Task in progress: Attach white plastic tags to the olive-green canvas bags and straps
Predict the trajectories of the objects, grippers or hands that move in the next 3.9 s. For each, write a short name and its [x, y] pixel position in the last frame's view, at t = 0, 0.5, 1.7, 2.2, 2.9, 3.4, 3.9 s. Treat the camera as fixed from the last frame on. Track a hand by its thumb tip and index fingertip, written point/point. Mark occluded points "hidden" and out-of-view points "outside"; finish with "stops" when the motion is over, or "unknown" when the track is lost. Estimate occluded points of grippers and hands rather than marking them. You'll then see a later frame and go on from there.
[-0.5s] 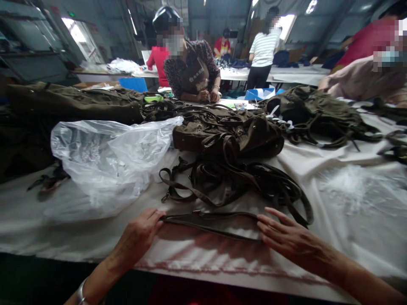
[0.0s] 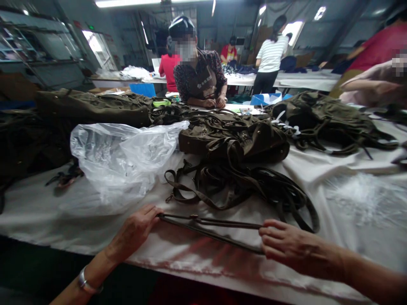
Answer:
olive-green strap with metal clips: [210, 225] [215, 225] [230, 227] [229, 243] [228, 236] [220, 228] [214, 225]
left hand: [159, 216]/[165, 214] [168, 227]/[173, 227] [190, 239]/[197, 240] unknown

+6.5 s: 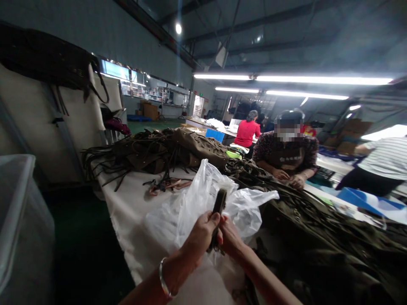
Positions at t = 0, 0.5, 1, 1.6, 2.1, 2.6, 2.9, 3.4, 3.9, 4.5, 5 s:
olive-green strap with metal clips: [218, 212] [185, 208] [187, 209] [188, 210] [190, 209] [235, 241] [274, 303] outside outside outside outside
white plastic tag: hidden hidden hidden hidden [238, 251] [250, 289] [259, 303] outside outside outside outside
left hand: [221, 211]/[223, 220] [190, 202]/[191, 208] [191, 204]/[193, 208] [190, 205]/[194, 212] [195, 207]/[196, 211] [238, 255]/[240, 256] outside/[265, 289] outside outside outside outside
right hand: [209, 217]/[210, 222] [209, 205]/[211, 211] [214, 204]/[214, 209] [207, 212]/[209, 207] [220, 199]/[215, 202] [239, 251]/[237, 258] outside outside outside outside outside

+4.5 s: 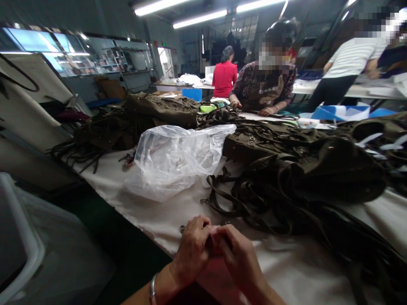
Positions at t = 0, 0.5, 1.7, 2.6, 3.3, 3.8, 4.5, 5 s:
olive-green strap with metal clips: [210, 241] [208, 236] [207, 243] [210, 249] [211, 250] [213, 250] [216, 252] [218, 251]
white plastic tag: [214, 231] [214, 226] [217, 235] hidden [220, 240] [219, 239] [221, 242] [223, 245]
left hand: [211, 237]/[218, 236] [211, 221]/[213, 225] [210, 235]/[215, 237] [214, 233]/[216, 241] [211, 233]/[217, 237] [214, 239]/[218, 245] [215, 239]/[218, 244] [217, 243]/[220, 251]
right hand: [218, 236]/[215, 240] [217, 229]/[220, 240] [221, 230]/[218, 224] [220, 229]/[218, 237] [227, 241]/[222, 226] [227, 241]/[220, 229] [224, 234]/[223, 242] [227, 235]/[229, 245]

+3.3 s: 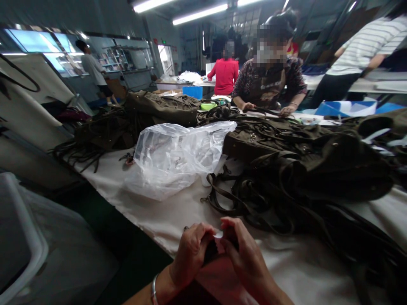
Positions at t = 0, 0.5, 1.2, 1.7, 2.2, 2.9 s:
olive-green strap with metal clips: [211, 250] [212, 250] [215, 252] [218, 251] [224, 251] [234, 257]
white plastic tag: [219, 240] [219, 239] [221, 242] [222, 245] [226, 245] [232, 244]
left hand: [211, 233]/[216, 236] [213, 238]/[217, 245] [214, 239]/[218, 244] [216, 243]/[220, 251] [224, 241]/[229, 245] [231, 245]/[233, 249]
right hand: [227, 241]/[222, 225] [227, 241]/[220, 229] [223, 234]/[222, 242] [227, 235]/[228, 245] [230, 239]/[229, 248] [236, 230]/[239, 235]

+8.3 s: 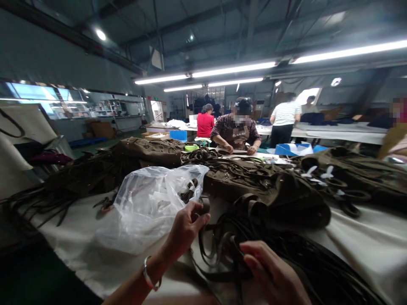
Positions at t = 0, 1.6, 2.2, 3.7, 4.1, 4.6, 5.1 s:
olive-green strap with metal clips: [207, 246] [210, 230] [226, 247] outside outside outside outside
left hand: [209, 215]/[206, 215] [196, 184]/[213, 180] [230, 234]/[242, 229] outside [202, 276]/[219, 269] [202, 287]/[218, 281] outside
right hand: [244, 250]/[237, 240] [324, 256]/[303, 264] [263, 261]/[252, 274] outside outside outside outside

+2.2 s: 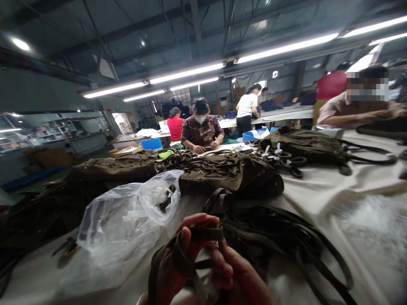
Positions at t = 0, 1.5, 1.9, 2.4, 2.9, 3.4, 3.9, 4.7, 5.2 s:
olive-green strap with metal clips: [191, 240] outside [241, 283] [238, 295] outside outside [243, 287] [239, 282] [237, 280]
left hand: [190, 226]/[204, 218] [195, 302]/[200, 297] [187, 275]/[202, 262] [188, 285]/[203, 272] [258, 287]/[263, 271] [287, 286]/[283, 288] [305, 304]/outside outside outside/[310, 301]
right hand: [223, 239]/[218, 253] [310, 292]/[309, 288] [292, 278]/[293, 272] [307, 296]/[308, 296] outside outside outside/[323, 304] outside/[321, 302] outside/[316, 284]

